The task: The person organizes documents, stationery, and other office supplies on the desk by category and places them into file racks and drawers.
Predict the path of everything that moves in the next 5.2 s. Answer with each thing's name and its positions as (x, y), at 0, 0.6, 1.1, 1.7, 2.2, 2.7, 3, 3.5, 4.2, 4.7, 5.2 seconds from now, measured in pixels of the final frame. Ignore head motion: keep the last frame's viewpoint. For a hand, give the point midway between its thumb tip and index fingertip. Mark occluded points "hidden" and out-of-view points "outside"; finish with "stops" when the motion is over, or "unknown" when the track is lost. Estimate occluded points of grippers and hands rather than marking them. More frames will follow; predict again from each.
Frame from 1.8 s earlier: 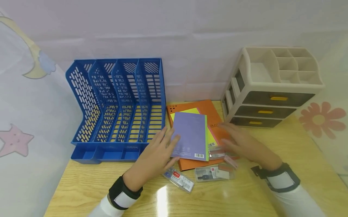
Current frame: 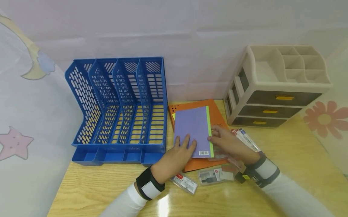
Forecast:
purple notebook with green spine: (193, 132) (196, 124) (194, 120) (179, 116) (174, 115) (160, 106) (142, 102) (125, 97) (144, 94) (151, 95) (153, 94)
left hand: (194, 154) (197, 138) (197, 126) (187, 122) (179, 123) (161, 116) (140, 112) (123, 107) (144, 97) (150, 93) (153, 92)
right hand: (211, 134) (214, 127) (206, 133) (193, 143) (192, 142) (217, 128) (220, 128) (222, 129) (234, 133) (232, 137) (232, 138)

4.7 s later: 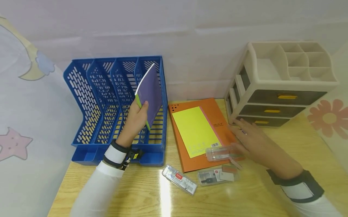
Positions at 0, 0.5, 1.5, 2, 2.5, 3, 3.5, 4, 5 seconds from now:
purple notebook with green spine: (150, 95) (152, 94) (157, 100) (159, 101) stops
left hand: (149, 93) (152, 91) (161, 95) (165, 101) (167, 99) (164, 98) (157, 92) (153, 99) (199, 139)
right hand: (233, 137) (233, 138) (234, 139) (235, 138) (233, 137) (230, 137) (226, 136) (224, 134) (222, 131)

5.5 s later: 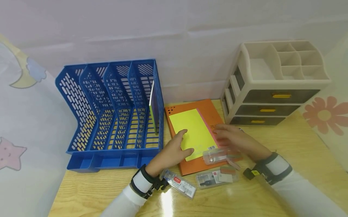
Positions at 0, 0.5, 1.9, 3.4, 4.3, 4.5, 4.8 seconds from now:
yellow notebook with pink spine: (193, 133) (193, 133) (196, 127) (177, 124) (169, 119) (162, 118) (158, 123)
left hand: (194, 139) (195, 139) (193, 133) (181, 121) (167, 121) (164, 121) (160, 125)
right hand: (219, 131) (220, 132) (212, 130) (194, 150) (208, 137) (217, 132) (221, 129)

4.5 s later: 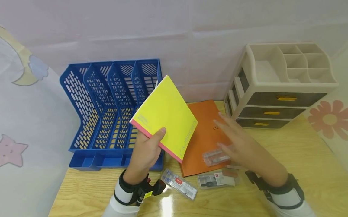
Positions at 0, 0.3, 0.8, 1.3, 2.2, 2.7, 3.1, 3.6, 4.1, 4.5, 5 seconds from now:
yellow notebook with pink spine: (165, 118) (161, 123) (139, 126) (119, 125) (135, 116) (138, 108) (144, 105) (147, 102) (150, 101) (154, 102) (155, 104)
left hand: (166, 121) (163, 125) (140, 128) (119, 127) (137, 118) (140, 107) (144, 102) (149, 98) (157, 95) (160, 100) (161, 102)
right hand: (220, 134) (224, 130) (227, 127) (227, 127) (228, 133) (229, 137) (231, 141) (230, 143) (228, 146) stops

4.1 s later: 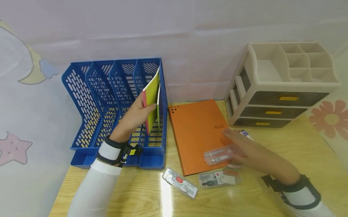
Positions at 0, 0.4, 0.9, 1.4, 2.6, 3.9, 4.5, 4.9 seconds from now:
yellow notebook with pink spine: (152, 100) (155, 101) (156, 103) (159, 104) stops
left hand: (158, 94) (162, 99) (163, 101) (164, 102) (141, 94) (195, 137) (188, 136) (187, 137)
right hand: (229, 145) (227, 146) (227, 147) (228, 145) (232, 138) (228, 137) (229, 139) (228, 140)

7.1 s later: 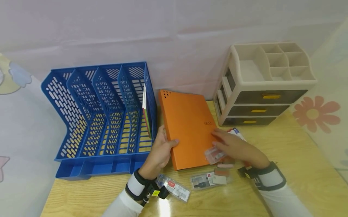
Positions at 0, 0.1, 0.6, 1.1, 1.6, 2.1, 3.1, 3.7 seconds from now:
orange folder: (191, 129) (190, 128) (187, 118) (184, 108) (184, 104) (191, 107) (187, 114) (191, 117)
clear plastic compass case: (216, 154) (216, 154) (216, 153) (209, 160) stops
left hand: (178, 131) (177, 130) (172, 126) (163, 122) (158, 121) (160, 121) (172, 131) (173, 134)
right hand: (216, 138) (217, 137) (220, 129) (218, 126) (222, 122) (227, 123) (224, 126) (220, 132)

